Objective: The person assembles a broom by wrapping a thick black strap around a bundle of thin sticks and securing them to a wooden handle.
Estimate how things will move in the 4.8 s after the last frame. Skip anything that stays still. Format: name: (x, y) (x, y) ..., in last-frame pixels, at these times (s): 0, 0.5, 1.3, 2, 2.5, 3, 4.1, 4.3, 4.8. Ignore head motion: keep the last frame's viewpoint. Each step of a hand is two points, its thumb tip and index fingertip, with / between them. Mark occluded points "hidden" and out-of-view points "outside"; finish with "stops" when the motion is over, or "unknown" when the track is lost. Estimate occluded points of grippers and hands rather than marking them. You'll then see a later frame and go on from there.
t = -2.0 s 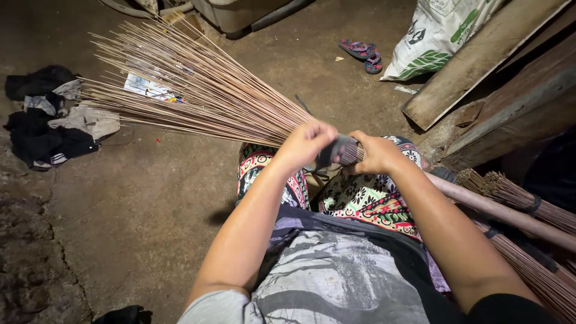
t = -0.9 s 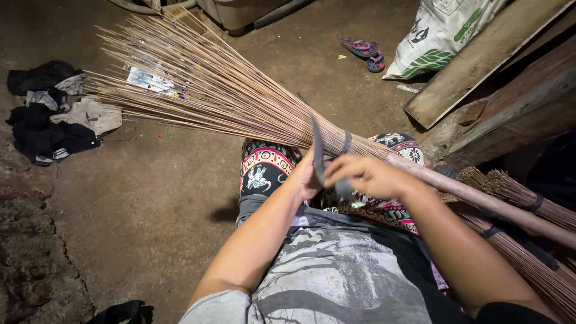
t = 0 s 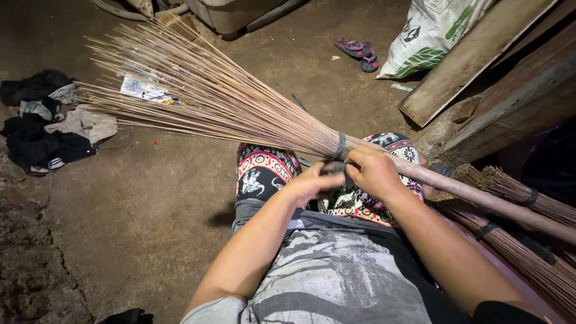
stick broom with wooden handle: (284, 126) (283, 129) (284, 129) (281, 127) (284, 128) (278, 133) (277, 139) stops
thick black rubber strap: (336, 170) hidden hidden hidden (364, 113) (410, 65) (335, 109) (351, 104) (375, 66)
left hand: (337, 173)/(338, 170) (325, 160)/(324, 156) (334, 153)/(331, 142) (334, 159)/(333, 150) (342, 175)/(336, 174) (339, 122)/(320, 122) (334, 76)/(339, 81) (334, 77)/(349, 91) (359, 106)/(369, 104)
right hand: (348, 168)/(349, 162) (361, 121)/(355, 116) (345, 140)/(342, 138) (339, 133)/(338, 137) (374, 89)/(372, 93) (456, 8)/(449, 13) (340, 128)/(338, 125) (361, 86)/(362, 87) (394, 56)/(393, 43)

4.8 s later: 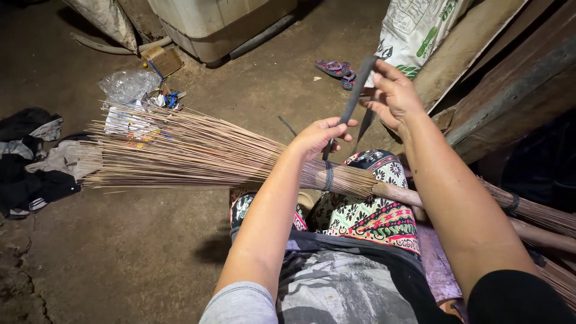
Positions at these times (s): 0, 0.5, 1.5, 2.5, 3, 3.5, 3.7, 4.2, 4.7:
stick broom with wooden handle: (268, 164) (268, 164) (268, 164) (268, 164) (274, 157) (270, 158) (266, 158) (266, 156) (272, 151)
thick black rubber strap: (356, 90) (331, 129) (474, 118) (469, 183) stops
thin dark rubber binding band: (328, 176) (328, 176) (328, 176) (328, 176) (333, 173) (328, 172) (320, 169) (319, 166) (323, 163)
left hand: (345, 125)/(354, 123) (330, 111)/(342, 103) (324, 102)/(340, 107) (321, 108)/(329, 103) (327, 190)/(327, 197) (309, 168)/(318, 166) (302, 166)/(315, 161) (310, 168)/(318, 165) (323, 184)/(325, 180)
right hand: (374, 78)/(371, 65) (354, 113)/(349, 111) (550, 84)/(557, 87) (401, 141)/(402, 135) (343, 171)/(338, 162) (339, 178)/(340, 162) (333, 172)/(334, 155) (325, 172)/(330, 151) (328, 183)/(333, 147)

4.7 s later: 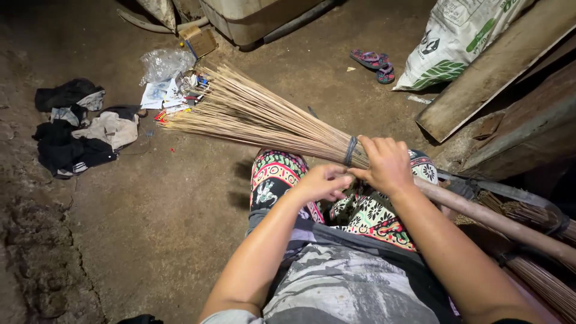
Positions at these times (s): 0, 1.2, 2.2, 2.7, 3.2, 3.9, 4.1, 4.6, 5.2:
left hand: (347, 174)/(349, 171) (330, 172)/(331, 134) stops
right hand: (352, 173)/(360, 137) (356, 159)/(359, 155) (361, 162)/(359, 155) (357, 164)/(352, 151) (356, 166)/(351, 152) (349, 153)/(373, 154) (355, 156)/(371, 154) (360, 160)/(361, 152) (363, 162)/(356, 156)

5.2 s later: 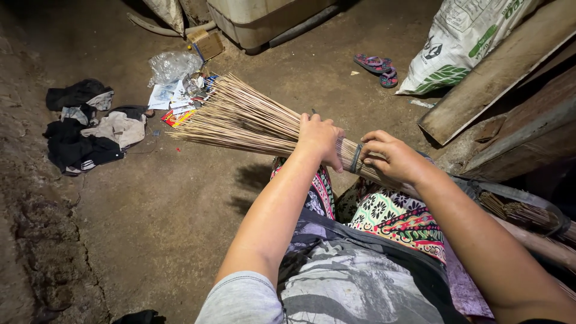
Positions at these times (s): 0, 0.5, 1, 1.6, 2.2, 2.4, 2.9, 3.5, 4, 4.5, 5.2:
stick broom with wooden handle: (297, 136) (297, 136) (294, 135) (296, 137) (295, 135) (294, 134) (292, 136) (292, 136) (284, 135) stops
thin dark rubber binding band: (356, 157) (356, 158) (355, 156) (351, 159) (348, 148) (349, 149) (349, 151) (345, 153) stops
left hand: (337, 176)/(341, 137) (336, 175)/(340, 137) (335, 176)/(339, 137) (337, 180)/(333, 170) (345, 162)/(350, 160) (345, 161)/(349, 159) (343, 163)/(351, 163) (335, 171)/(338, 182) (331, 115)/(328, 100) (344, 188)/(342, 187) (343, 172)/(344, 173)
right hand: (369, 163)/(362, 157) (369, 154)/(370, 152) (374, 137)/(372, 135) (348, 144)/(348, 141) (351, 137)/(352, 141) (353, 142)/(350, 141) (361, 153)/(359, 148) (353, 177)/(343, 145) (352, 178)/(349, 140) (347, 174)/(347, 132) (350, 173)/(343, 146)

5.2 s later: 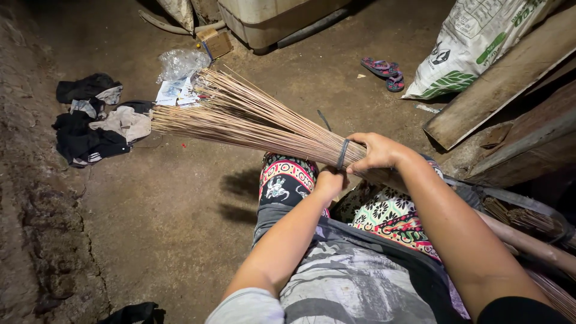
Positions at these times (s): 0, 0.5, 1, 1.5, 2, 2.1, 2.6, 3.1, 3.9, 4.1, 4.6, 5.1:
left hand: (344, 172)/(345, 174) (332, 170)/(334, 176) (338, 70)/(345, 73) (359, 104)/(346, 95) (334, 177)/(334, 174) (340, 176)/(339, 172) (349, 172)/(351, 172) (342, 170)/(342, 168) (342, 174)/(347, 170) (345, 169)/(347, 167) (329, 194)/(327, 199) (314, 91)/(317, 99)
right hand: (351, 173)/(345, 146) (353, 174)/(343, 147) (351, 175)/(350, 139) (352, 175)/(347, 152) (352, 173)/(346, 153) (353, 173)/(345, 151) (354, 172)/(346, 155) stops

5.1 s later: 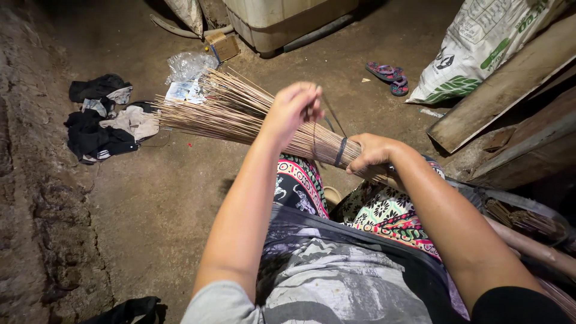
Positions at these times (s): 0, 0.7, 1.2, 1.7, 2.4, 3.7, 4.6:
thin dark rubber binding band: (341, 147) (340, 151) (337, 152) (341, 165) stops
left hand: (313, 91)/(316, 98) (343, 114)/(343, 97) (322, 174)/(328, 133) (320, 178)/(331, 141) (318, 185)/(336, 141) (318, 180)/(328, 151) (319, 180)/(331, 153)
right hand: (350, 172)/(345, 156) (349, 172)/(346, 152) (350, 145)/(343, 149) (344, 149)/(343, 152) (351, 141)/(351, 145) (352, 162)/(355, 164) (352, 160)/(345, 157)

